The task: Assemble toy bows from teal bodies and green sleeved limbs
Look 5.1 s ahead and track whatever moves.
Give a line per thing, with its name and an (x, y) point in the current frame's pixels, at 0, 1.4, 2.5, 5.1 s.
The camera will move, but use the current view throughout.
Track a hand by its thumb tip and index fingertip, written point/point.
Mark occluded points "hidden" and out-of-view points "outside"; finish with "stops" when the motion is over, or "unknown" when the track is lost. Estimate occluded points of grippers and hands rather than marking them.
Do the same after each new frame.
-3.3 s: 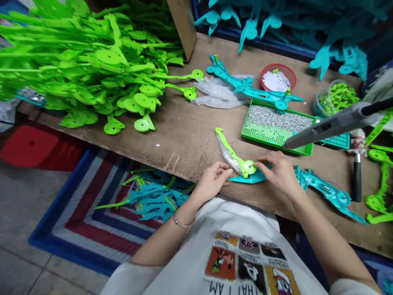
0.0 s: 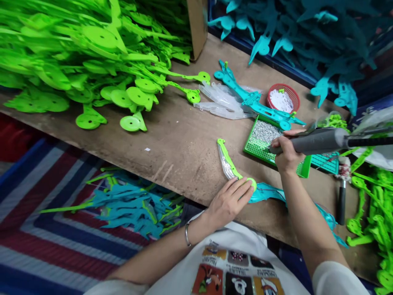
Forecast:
teal toy bow body: (281, 195) (295, 199) (298, 196) (254, 188)
green limb with clear sleeve: (230, 166) (226, 165) (224, 162) (211, 176)
grey electric screwdriver: (313, 142) (294, 158) (282, 131) (332, 155)
left hand: (245, 199)/(256, 189) (246, 197)/(254, 189) (247, 197)/(255, 189) (247, 202)/(268, 196)
right hand: (281, 135)/(287, 134) (247, 155)/(251, 145) (243, 126)/(246, 132) unknown

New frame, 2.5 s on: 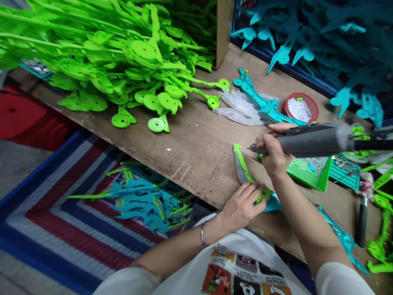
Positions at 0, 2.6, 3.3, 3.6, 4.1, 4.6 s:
teal toy bow body: (316, 210) (270, 196) (259, 190) (262, 192) (256, 189) (252, 187)
green limb with clear sleeve: (243, 168) (227, 177) (232, 178) (241, 182) (223, 174) (218, 170)
grey electric screwdriver: (307, 142) (361, 172) stops
green limb half with round hub: hidden hidden (334, 218) (335, 221) (326, 216) (322, 212)
left hand: (260, 204)/(269, 197) (261, 209)/(284, 206) (300, 205)/(295, 206) (298, 217)/(297, 218) (270, 209)/(283, 185) (267, 198)/(278, 182)

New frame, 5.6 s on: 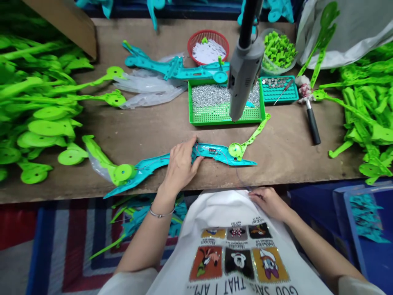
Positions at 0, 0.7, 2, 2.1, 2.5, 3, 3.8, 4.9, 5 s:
green limb with clear sleeve: (106, 163) (93, 147) stops
green limb half with round hub: (251, 139) (246, 142) (245, 141) (245, 142) (246, 148) (246, 149) (246, 150) (249, 148) (249, 149)
left hand: (202, 157)/(196, 136) (235, 171)/(241, 165) (243, 144)/(240, 135) (243, 150)/(241, 141) (240, 156)/(242, 150) (240, 157)/(241, 158) (247, 165)/(249, 153) (239, 148)/(241, 145) (240, 149)/(238, 149)
right hand: (252, 195)/(249, 196) (259, 140)/(259, 131) (244, 141)/(247, 130) (244, 140)/(246, 129) (245, 146)/(243, 138) (246, 147)/(243, 141) (246, 146)/(244, 142) (249, 149)/(247, 146) (250, 149)/(247, 145)

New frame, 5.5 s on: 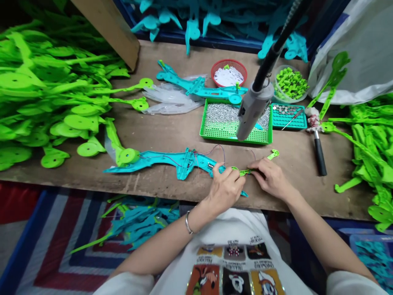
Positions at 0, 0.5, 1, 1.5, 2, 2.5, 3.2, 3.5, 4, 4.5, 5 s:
left hand: (243, 179)/(244, 181) (239, 174)/(238, 176) (236, 171)/(236, 175) (237, 173)/(236, 177) (232, 179)/(232, 181) (222, 167)/(221, 172) (219, 169)/(219, 173) (214, 164)/(213, 169) (213, 164)/(215, 167) (217, 156)/(219, 157) (248, 177)/(249, 169)
right hand: (255, 172)/(249, 170) (255, 176)/(246, 173) (255, 176)/(245, 175) (253, 181)/(244, 179) (245, 181)/(239, 178) (241, 182)/(236, 176) (231, 182)/(225, 173) (229, 181)/(223, 172) (229, 181)/(221, 172) (233, 178)/(223, 171) (258, 166)/(253, 165)

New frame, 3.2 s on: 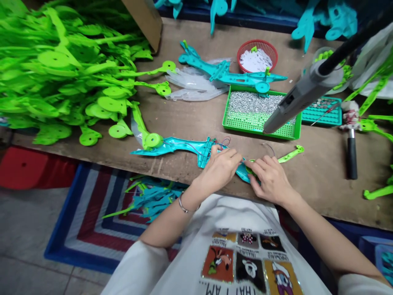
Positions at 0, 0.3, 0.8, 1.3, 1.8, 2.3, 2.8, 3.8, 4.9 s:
left hand: (241, 161)/(239, 164) (236, 155)/(234, 160) (234, 155)/(236, 158) (239, 148)/(240, 148) (271, 172)/(271, 163) (267, 171)/(272, 167) (268, 174)/(272, 167) (272, 174)/(273, 172) (272, 174)/(273, 172)
right hand: (251, 175)/(245, 165) (249, 174)/(243, 164) (249, 174)/(241, 164) (253, 171)/(243, 163) (281, 162)/(275, 160) (282, 168)/(281, 168) (282, 162)/(284, 164) (295, 158)/(290, 152) (294, 158)/(293, 152)

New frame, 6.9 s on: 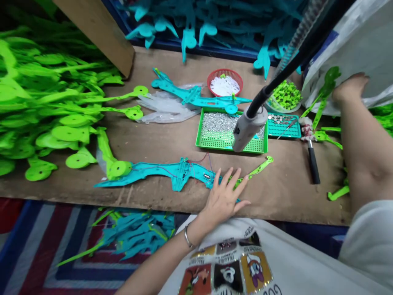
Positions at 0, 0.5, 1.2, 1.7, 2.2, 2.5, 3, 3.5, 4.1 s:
clear plastic limb sleeve: hidden (314, 175) (256, 183) (254, 182) (257, 181) (258, 179) (258, 178) (254, 183) (260, 178)
green limb cover half: (322, 107) (322, 107) (322, 107) (322, 107) (322, 107) (322, 107) hidden hidden (264, 174)
left hand: (249, 201)/(248, 177) (234, 204)/(228, 174) (237, 206)/(235, 173) (237, 205)/(235, 172) (243, 194)/(252, 179) (244, 191)/(252, 178) (243, 193)/(252, 179) (241, 196)/(242, 170) (248, 188)/(251, 181)

